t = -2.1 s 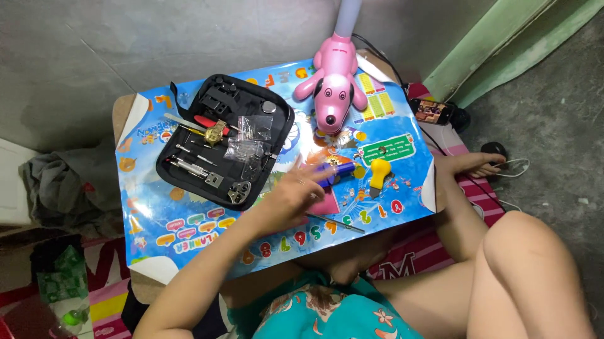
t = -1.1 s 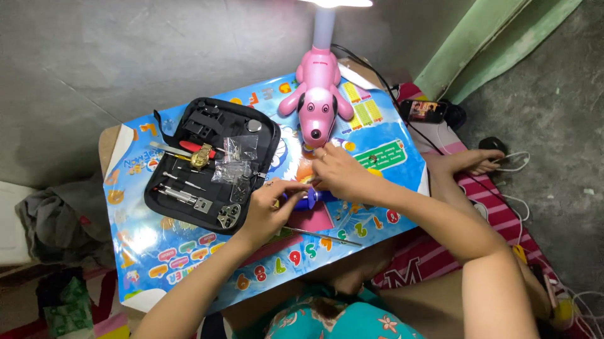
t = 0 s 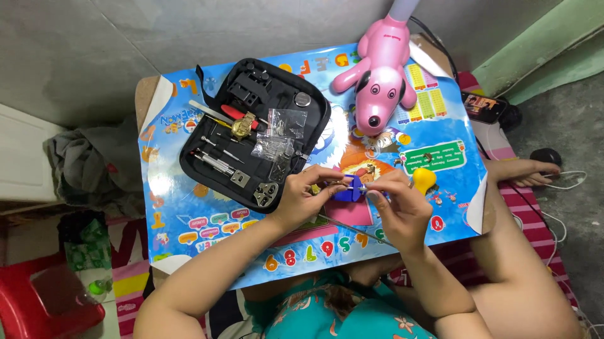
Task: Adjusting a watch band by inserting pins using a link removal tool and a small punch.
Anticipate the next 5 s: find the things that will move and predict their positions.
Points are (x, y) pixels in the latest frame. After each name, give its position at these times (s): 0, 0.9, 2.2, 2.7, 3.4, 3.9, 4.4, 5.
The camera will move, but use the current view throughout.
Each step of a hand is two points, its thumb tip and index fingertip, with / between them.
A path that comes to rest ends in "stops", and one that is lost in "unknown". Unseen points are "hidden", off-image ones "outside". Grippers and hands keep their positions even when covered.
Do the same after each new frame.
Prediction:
metal watch band: (330, 184) (327, 191) (329, 190) (328, 184) (322, 185) (339, 171) (336, 175) (334, 174)
small metal pin punch: (363, 189) (347, 187) hidden (343, 186) (352, 182) (357, 180) (349, 181) hidden
left hand: (344, 187)/(347, 177) (342, 189)/(348, 180) (343, 189)/(345, 182) (340, 186)/(342, 177) (339, 185)/(335, 182) (341, 172)/(343, 167) (339, 180)/(339, 179) (339, 176)/(336, 175)
right hand: (370, 190)/(367, 185) (356, 188)/(351, 185) (350, 189)/(347, 185) (350, 183)/(345, 180) (357, 183)/(351, 179) (367, 176)/(359, 174) (361, 178)/(352, 177) (352, 171)/(345, 171)

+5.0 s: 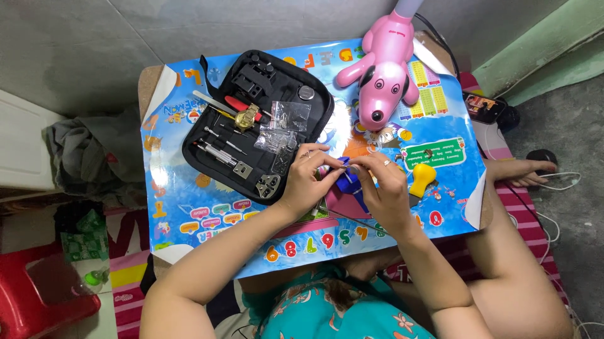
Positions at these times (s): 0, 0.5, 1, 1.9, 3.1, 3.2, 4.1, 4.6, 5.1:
blue link removal tool: (350, 183) (349, 183) (348, 184) (346, 184) (351, 184) (351, 181) (339, 193) (339, 177) (341, 179)
metal watch band: (337, 167) (336, 167) (335, 168) (334, 168) (338, 165) (339, 164) (341, 172) (336, 153) (342, 159)
small metal pin punch: hidden hidden hidden hidden hidden hidden (358, 170) (370, 169) (373, 171)
left hand: (342, 169)/(338, 168) (342, 169)/(340, 168) (342, 169)/(340, 168) (342, 168)/(340, 168) (345, 169)/(341, 160) (344, 169)/(339, 160) (337, 167)/(337, 161) (334, 157)/(333, 151) (339, 159)/(338, 151)
right hand: (355, 163)/(348, 163) (352, 163)/(347, 164) (351, 162)/(346, 164) (348, 163)/(347, 166) (365, 158)/(360, 159) (362, 160)/(357, 160) (369, 167)/(363, 165) (379, 174)/(376, 170) (379, 175)/(377, 172)

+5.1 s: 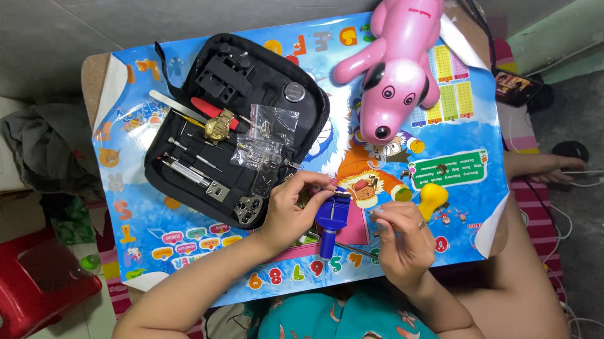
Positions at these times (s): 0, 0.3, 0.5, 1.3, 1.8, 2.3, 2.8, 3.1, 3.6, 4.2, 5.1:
blue link removal tool: (332, 219) (333, 220) (333, 219) (333, 222) (332, 224) (331, 227) (326, 234) (327, 235) (330, 235) (333, 242) (333, 242)
small metal hammer: (352, 249) (352, 249) (352, 249) (352, 249) (352, 249) (352, 249) (352, 249) (352, 249) (352, 249) (328, 280) (389, 253)
metal watch band: (335, 192) (336, 195) (332, 196) (330, 201) (327, 200) (324, 205) (324, 209) (324, 212) (324, 212) (336, 217) (338, 223)
small metal pin punch: (372, 214) (363, 213) (363, 211) (349, 204) (342, 203) (334, 206) hidden hidden hidden hidden hidden
left hand: (331, 192)/(331, 182) (331, 197)/(332, 191) (330, 200)/(333, 188) (329, 203)/(331, 198) (330, 204)/(331, 199) (330, 205)/(331, 201) (344, 210)/(340, 208) (346, 209)/(338, 201) (342, 209)/(337, 206) (347, 216)/(342, 212) (348, 215)/(349, 219)
right hand: (380, 222)/(377, 215) (372, 224)/(370, 216) (367, 220)/(366, 213) (362, 210)/(354, 203) (351, 207)/(343, 202) (342, 212)/(336, 207) (338, 212)/(339, 211) (338, 210)/(340, 209) (343, 221)/(359, 213) (352, 302)/(348, 298) (395, 291)/(393, 279)

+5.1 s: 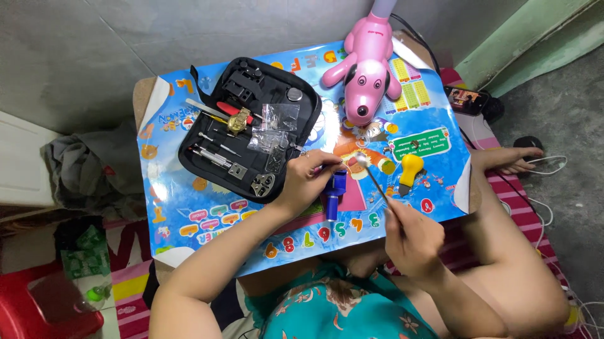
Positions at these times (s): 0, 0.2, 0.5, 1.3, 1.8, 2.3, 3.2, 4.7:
small metal hammer: (379, 188) (365, 185) (374, 188) (365, 183) (364, 182) (376, 187) (369, 184) (374, 192)
right hand: (387, 207)/(384, 197) (374, 201)/(370, 192) (384, 209)/(378, 198) (377, 204)/(370, 197) (374, 203)/(368, 195) (383, 208)/(379, 201) (379, 206)/(374, 199) (382, 213)/(379, 204)

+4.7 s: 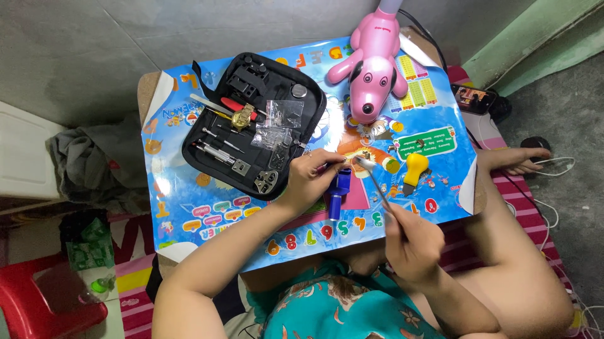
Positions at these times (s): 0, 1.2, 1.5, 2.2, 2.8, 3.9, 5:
small metal hammer: (380, 192) (366, 171) (352, 150) stops
metal watch band: (340, 167) (327, 165) (334, 166) (352, 177) (341, 164) (335, 162) (331, 163)
left hand: (345, 163)/(346, 159) (346, 159)/(344, 154) (350, 164)/(348, 158) (353, 175)/(351, 172) (353, 168)/(347, 162) (335, 165)/(333, 165) (332, 167)/(330, 162)
right hand: (387, 213)/(384, 204) (376, 181)/(377, 177) (358, 173)/(358, 167) (350, 182)/(357, 199) (353, 166)/(348, 158) (353, 161)/(350, 156) (348, 160)/(341, 157)

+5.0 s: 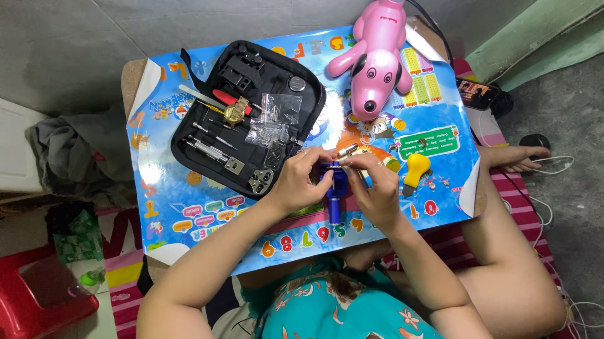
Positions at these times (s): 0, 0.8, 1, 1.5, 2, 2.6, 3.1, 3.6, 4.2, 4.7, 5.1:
small metal hammer: (351, 155) (351, 155) (351, 155) (362, 176) (382, 181) (381, 203) (384, 210) (390, 176) (343, 148) stops
left hand: (332, 169)/(331, 165) (326, 170)/(328, 165) (333, 170)/(333, 156) (338, 166)/(342, 160) (341, 165)/(343, 164) (334, 170)/(341, 164) (333, 168)/(343, 163) (337, 168)/(342, 159) (338, 170)/(338, 155) (333, 172)/(334, 159) (331, 172)/(327, 167)
right hand: (350, 165)/(343, 161) (341, 164)/(334, 161) (339, 164)/(334, 160) (370, 188)/(374, 175) (387, 203)/(384, 193) (384, 222)/(384, 204) (382, 221)/(383, 207) (392, 200)/(389, 192) (336, 165)/(333, 153) (343, 160)/(334, 156) (343, 162)/(335, 156)

